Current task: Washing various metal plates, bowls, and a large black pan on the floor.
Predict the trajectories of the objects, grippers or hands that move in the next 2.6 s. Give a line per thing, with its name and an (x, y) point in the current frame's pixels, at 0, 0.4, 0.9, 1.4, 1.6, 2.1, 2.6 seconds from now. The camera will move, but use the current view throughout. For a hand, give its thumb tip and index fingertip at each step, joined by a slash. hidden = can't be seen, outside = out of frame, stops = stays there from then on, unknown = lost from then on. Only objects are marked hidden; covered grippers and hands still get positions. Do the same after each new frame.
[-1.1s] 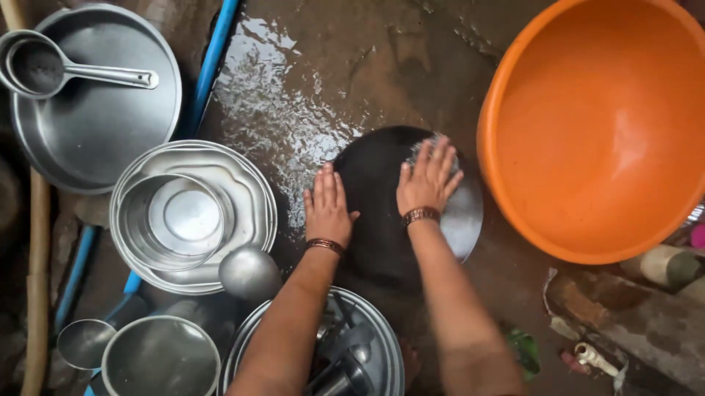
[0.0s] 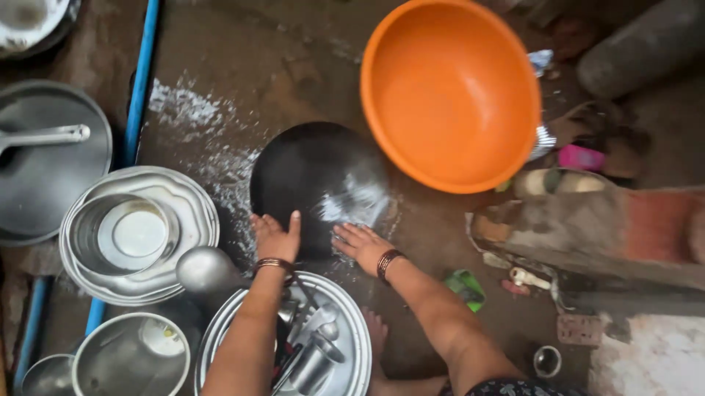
small steel pot: hidden outside outside outside (473, 282) (340, 350) (319, 350)
steel wool scrubber: (343, 235) (418, 188) outside hidden hidden hidden hidden
left hand: (294, 215)/(261, 217) (268, 226)/(245, 215) (276, 312)/(257, 290) (341, 370)/(320, 337) outside/(331, 345) (316, 349)/(319, 335) outside/(284, 355)
right hand: (355, 254)/(332, 239) (442, 200)/(412, 176) outside outside (540, 294)/(522, 271) outside/(326, 386) outside/(290, 383)

